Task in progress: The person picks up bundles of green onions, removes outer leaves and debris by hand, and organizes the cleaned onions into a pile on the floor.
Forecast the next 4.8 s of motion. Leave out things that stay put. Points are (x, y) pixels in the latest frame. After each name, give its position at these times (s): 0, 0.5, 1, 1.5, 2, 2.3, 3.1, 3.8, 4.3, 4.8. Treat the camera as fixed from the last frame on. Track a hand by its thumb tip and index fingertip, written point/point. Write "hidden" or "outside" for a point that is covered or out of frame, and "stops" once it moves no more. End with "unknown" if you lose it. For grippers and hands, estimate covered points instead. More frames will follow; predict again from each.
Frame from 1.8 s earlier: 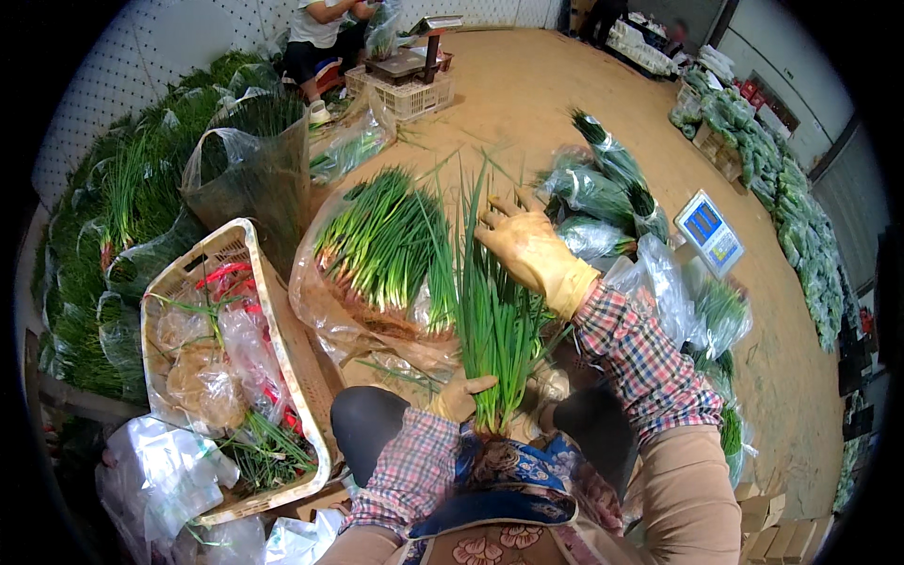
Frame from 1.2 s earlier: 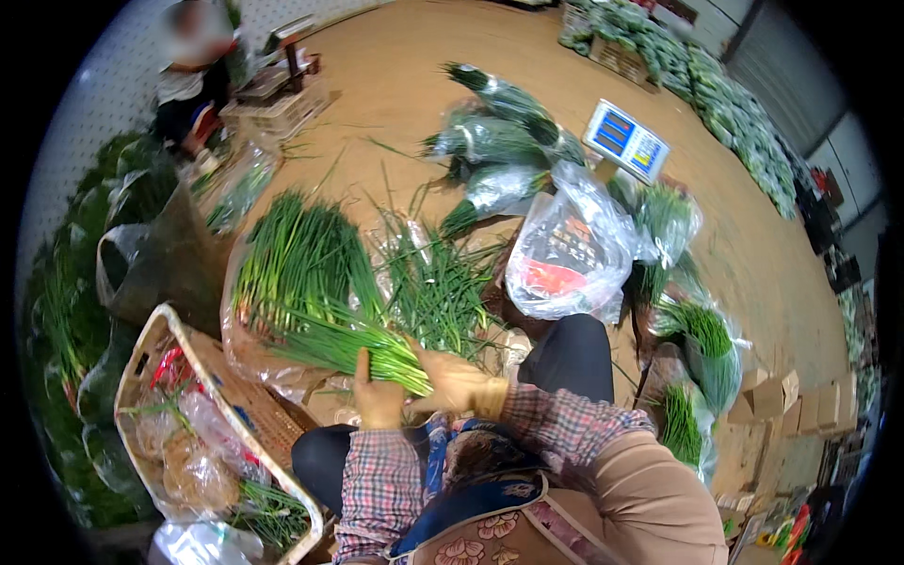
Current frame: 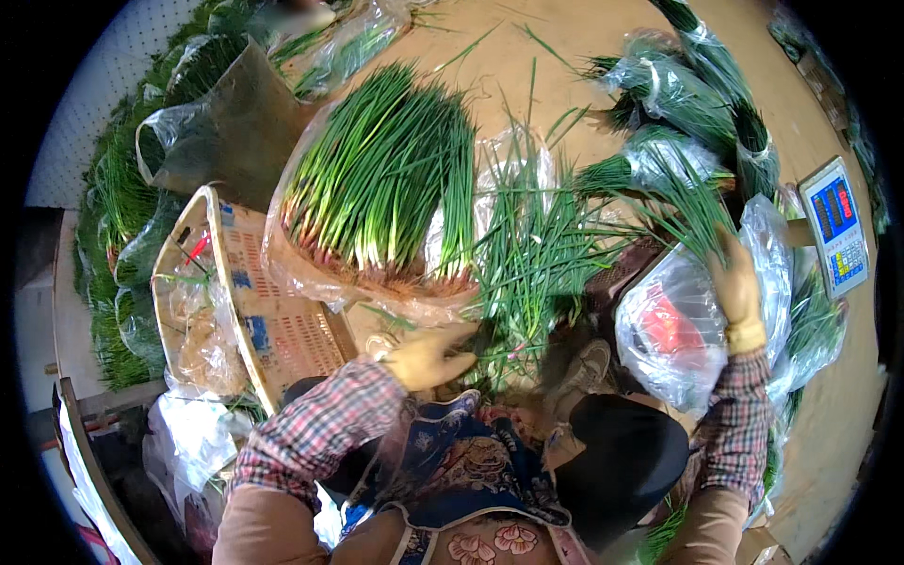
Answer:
bunch of green onions: (702, 226) (723, 256) stops
bunch of green onions: (458, 205) (461, 212) (472, 203) (471, 199) (386, 208) (424, 253) (444, 294) (400, 303) (390, 303) (397, 279)
left hand: (478, 358)/(479, 318) (430, 364)/(432, 320) (421, 365)/(424, 324) (437, 334)/(428, 286) (435, 351)/(440, 330) (438, 377)/(434, 349) (444, 417)/(433, 356) (447, 395)/(459, 365) (433, 396)/(450, 385) (437, 382)/(444, 354)
right hand: (706, 259)/(714, 232) (454, 287)/(474, 282) (458, 278)/(484, 279) (468, 275)/(458, 279) (478, 303)/(490, 270) (422, 309)/(433, 278) (444, 380)/(454, 354) (449, 368)/(469, 344) (461, 358)/(461, 353) (499, 318)/(492, 317)

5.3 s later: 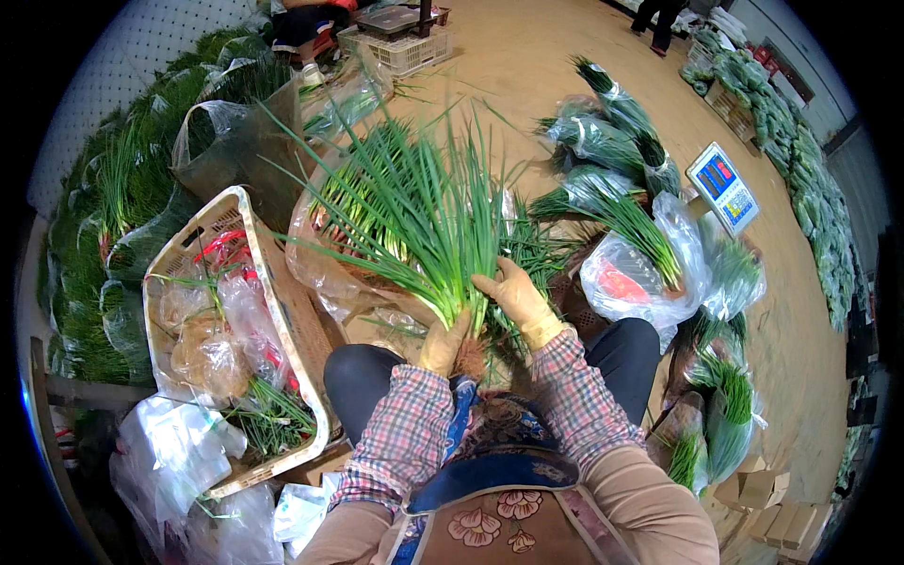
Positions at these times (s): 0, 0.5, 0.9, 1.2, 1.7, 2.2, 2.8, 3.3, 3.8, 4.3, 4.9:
bunch of green onions: (445, 247) (441, 255) (439, 254) (444, 258) (453, 253) (455, 248) (445, 247) (432, 240) (444, 239) (442, 237) (467, 229)
single green onion leaf: hidden hidden hidden hidden (602, 283) (575, 249) hidden hidden hidden hidden hidden
left hand: (470, 311)/(471, 301) (472, 318)/(475, 311) (473, 316)/(471, 308) (463, 317)/(471, 309) (494, 320)/(497, 303) (505, 305)/(506, 300) (492, 299)/(486, 291) (480, 308)/(484, 299) (476, 309)/(483, 298) (486, 313)/(479, 295) (482, 309)/(469, 295)
right hand: (477, 280)/(491, 263) (504, 261)/(524, 246) (478, 279)/(492, 277) (459, 335)/(453, 324) (526, 300)/(519, 293) (562, 250)/(555, 251) (544, 254)/(553, 229) (454, 256)/(475, 250) (469, 260)/(486, 256) (466, 255)/(484, 255) (473, 253)/(486, 255)

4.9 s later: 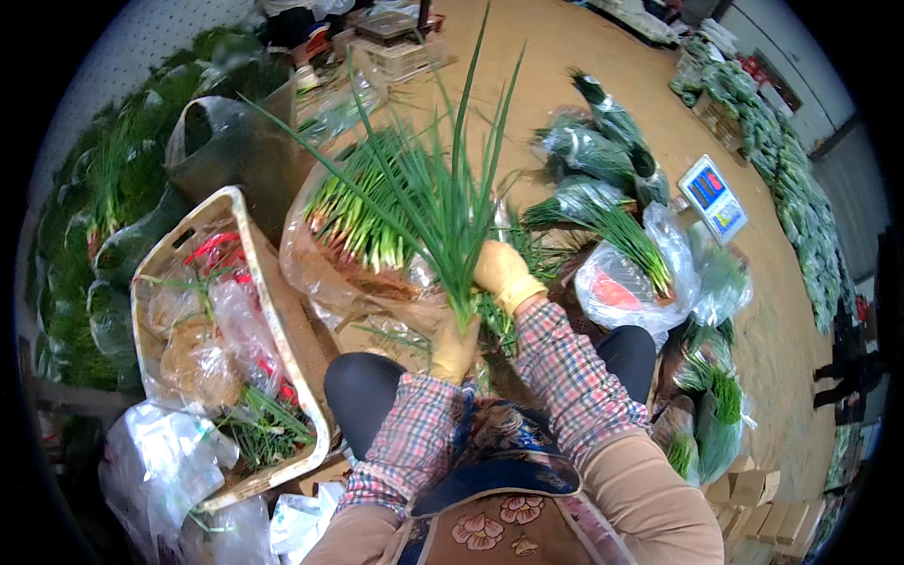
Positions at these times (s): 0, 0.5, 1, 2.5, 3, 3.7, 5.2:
bunch of green onions: (455, 240) (425, 228) (416, 247) (458, 244) (470, 246) (464, 255) (603, 237)
left hand: (473, 319)/(458, 305) (457, 319)/(442, 299) (451, 328)/(441, 302) (488, 338)/(477, 307) (495, 349)/(484, 313) (483, 347)/(471, 306) (487, 308)/(483, 277)
right hand: (462, 263)/(473, 265) (457, 273)/(462, 272) (455, 295)/(466, 259) (487, 178)/(474, 167) (476, 183)/(477, 181) (470, 290)/(469, 267) (606, 290)/(606, 269)

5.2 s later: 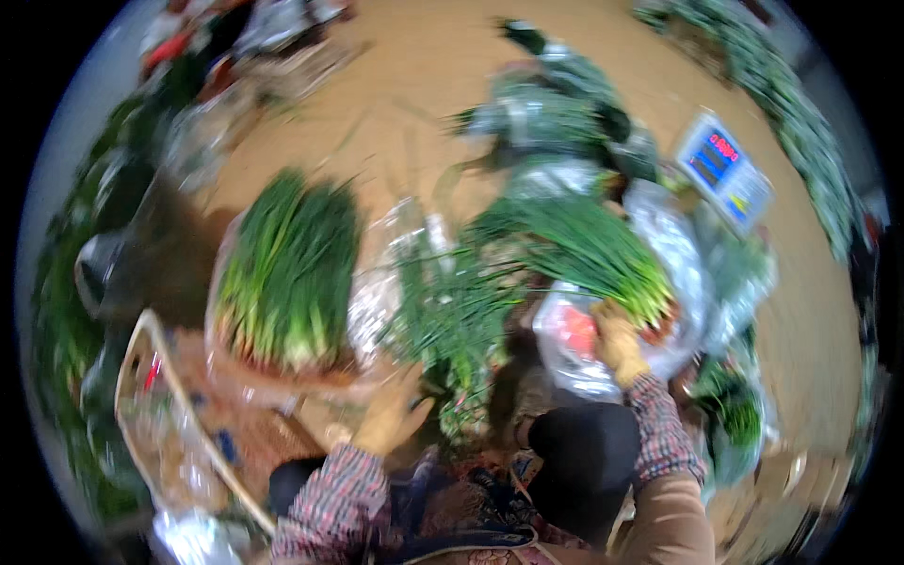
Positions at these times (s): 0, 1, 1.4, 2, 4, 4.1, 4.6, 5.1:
bunch of green onions: hidden (322, 292) (339, 292) (375, 304) (422, 302) (384, 327) (372, 350) (360, 387)
left hand: (428, 402)/(419, 362) (229, 341)/(222, 337) (230, 344)/(220, 336) (323, 426)/(311, 394) (380, 371)/(378, 374) (394, 381)/(410, 378) (427, 441)/(418, 410) (404, 486)/(402, 455)
right hand: (598, 327)/(598, 300) (320, 367)/(346, 331) (348, 348)/(352, 336) (414, 353)/(397, 360) (444, 385)/(434, 369) (431, 403)/(419, 389) (430, 411)/(415, 380) (493, 334)/(496, 319)

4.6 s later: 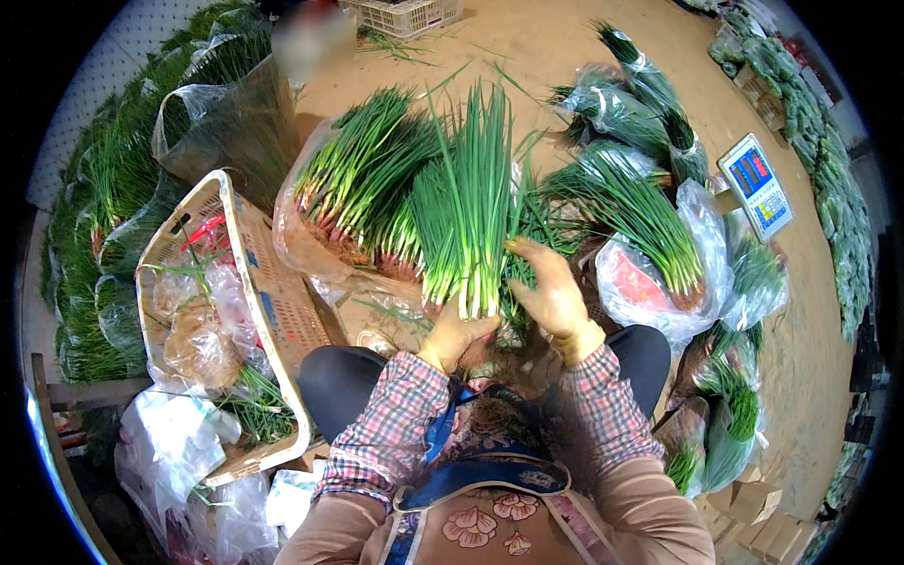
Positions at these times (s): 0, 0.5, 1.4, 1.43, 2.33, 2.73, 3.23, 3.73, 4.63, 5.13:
bunch of green onions: (469, 226) (457, 247) (445, 255) (454, 256) (451, 229) (460, 232) (462, 246) (466, 240) (487, 230) (499, 248)
left hand: (498, 318)/(491, 293) (469, 356)/(470, 329) (443, 334)/(466, 323) (445, 332)/(467, 322) (472, 345)/(452, 306) (489, 338)/(491, 327) (480, 330)/(478, 313) (489, 339)/(474, 306) (488, 343)/(472, 310) (493, 346)/(480, 311)
right hand: (511, 285)/(508, 251) (583, 220)/(585, 214) (499, 286)/(501, 289) (498, 292)/(500, 292) (458, 302)/(472, 271) (488, 306)/(473, 284) (487, 304)/(480, 290) (476, 295)/(498, 295) (579, 163)/(576, 142) (525, 159)/(529, 141)

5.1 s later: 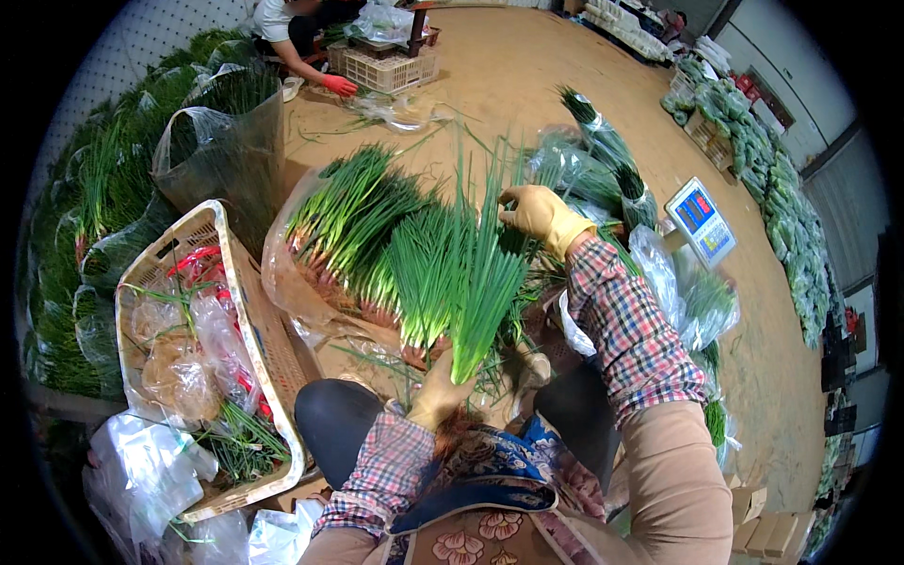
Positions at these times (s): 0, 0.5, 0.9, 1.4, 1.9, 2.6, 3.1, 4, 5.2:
bunch of green onions: (480, 290) (488, 287) (488, 279) (504, 289) (459, 265) (444, 285) (438, 282) (414, 287) (598, 265)
left hand: (475, 378)/(461, 348) (479, 384)/(469, 354) (477, 386)/(468, 353) (476, 390)/(468, 358) (459, 386)/(463, 347) (435, 383)/(455, 370) (444, 359)/(458, 348) (456, 345)/(445, 322) (420, 373)/(396, 354)
right hand: (503, 213)/(506, 198) (537, 177)/(542, 169) (591, 241)/(587, 225) (543, 168)/(547, 168) (574, 229)/(570, 218) (605, 123)/(608, 124) (477, 305)/(451, 302) (462, 304)/(454, 293) (623, 306)/(631, 285)

